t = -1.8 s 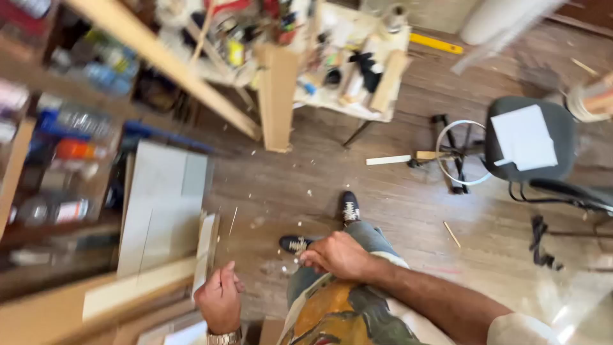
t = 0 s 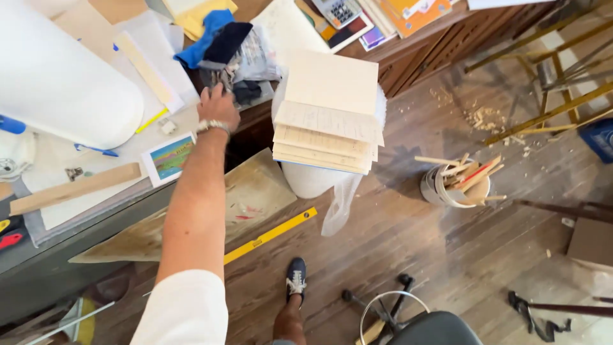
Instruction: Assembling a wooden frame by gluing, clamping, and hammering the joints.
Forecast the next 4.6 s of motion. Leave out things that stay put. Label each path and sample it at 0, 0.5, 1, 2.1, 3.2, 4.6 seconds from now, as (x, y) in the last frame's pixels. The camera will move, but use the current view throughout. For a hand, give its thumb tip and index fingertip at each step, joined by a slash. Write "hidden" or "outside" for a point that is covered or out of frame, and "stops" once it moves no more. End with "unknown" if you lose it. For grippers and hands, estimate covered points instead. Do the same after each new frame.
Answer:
gray stained rag: (220, 75) (210, 12) (449, 179) outside outside outside
left hand: (236, 108)/(232, 97) outside outside/(484, 342) outside outside outside

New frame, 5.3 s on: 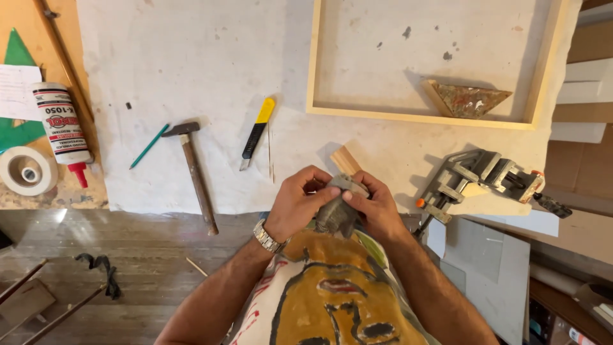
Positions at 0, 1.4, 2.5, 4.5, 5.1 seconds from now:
gray stained rag: (340, 203) hidden (325, 141) (348, 158) (348, 157)
rectangular wooden frame: (436, 43) (399, 97) (408, 85) (417, 59) (425, 49)
left hand: (337, 190)/(329, 182) (311, 83)/(322, 72) (312, 82)/(320, 76) outside outside
right hand: (335, 198)/(342, 189) (187, 84)/(198, 63) (317, 145)/(317, 125) (362, 139)/(370, 132) (377, 131)/(379, 131)

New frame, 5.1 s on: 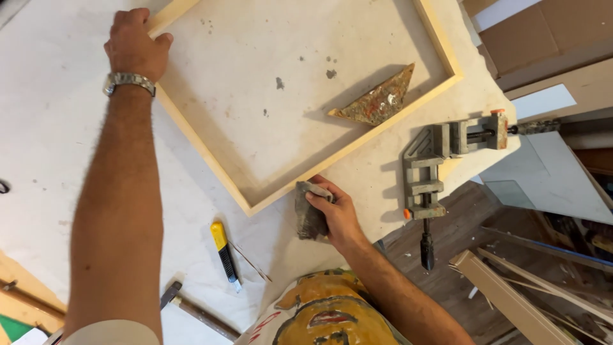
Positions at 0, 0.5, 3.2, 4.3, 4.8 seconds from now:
gray stained rag: (311, 211) (294, 154) (129, 230) (261, 322) outside
rectangular wooden frame: (302, 72) (294, 70) hidden (218, 264) (218, 264)
left hand: (166, 35)/(145, 12) (191, 169)/(176, 160) (288, 210)/(289, 199) (283, 296)/(277, 286) (189, 244)/(182, 236)
right hand: (310, 193)/(312, 190) (284, 147)/(289, 122) unknown

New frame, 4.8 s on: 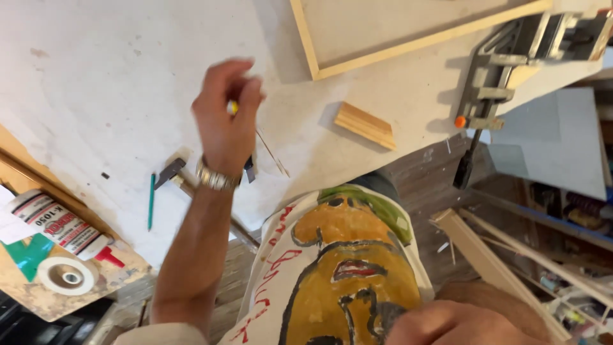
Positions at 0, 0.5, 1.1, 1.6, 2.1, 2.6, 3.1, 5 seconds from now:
gray stained rag: (331, 223) (344, 303) (311, 90) (308, 114) (322, 99) (335, 92) (321, 103) (387, 109)
rectangular wooden frame: (407, 19) (375, 26) (369, 27) (377, 18) (383, 13) outside outside hidden
left hand: (256, 82)/(251, 67) (313, 52)/(313, 43) (314, 52)/(303, 22) (314, 48)/(302, 23) stops

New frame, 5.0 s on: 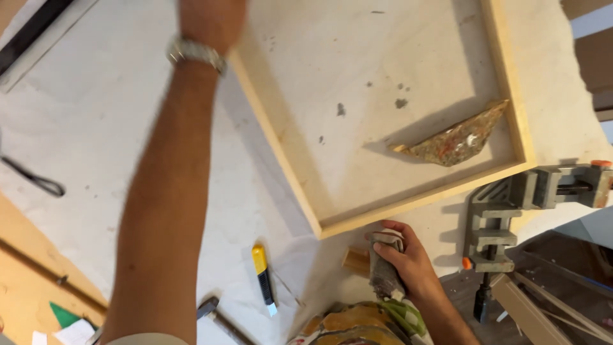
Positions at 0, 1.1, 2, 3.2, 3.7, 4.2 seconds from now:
gray stained rag: (385, 264) (599, 185) (571, 221) outside outside (553, 152)
rectangular wooden frame: hidden (347, 80) (347, 80) (345, 98) (361, 98) (360, 104)
right hand: (377, 246)/(381, 228) (592, 165)/(608, 154) (564, 218)/(560, 197) outside outside (547, 147)/(546, 136)

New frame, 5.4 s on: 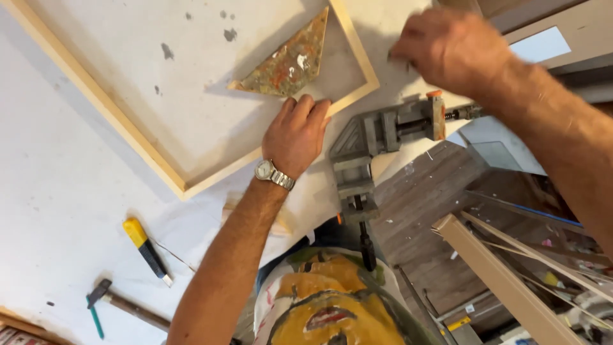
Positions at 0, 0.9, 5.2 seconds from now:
gray stained rag: (402, 56) (113, 248) (54, 253)
rectangular wooden frame: (196, 53) (153, 40) (209, 116)
gray metal corner clamp: (369, 144) (359, 172) (366, 160)
left hand: (327, 115)/(326, 105) (135, 222)/(106, 205) (298, 105)/(262, 56)
right hand: (408, 65)/(389, 56) (311, 211)/(306, 189) (414, 56)/(416, 53)

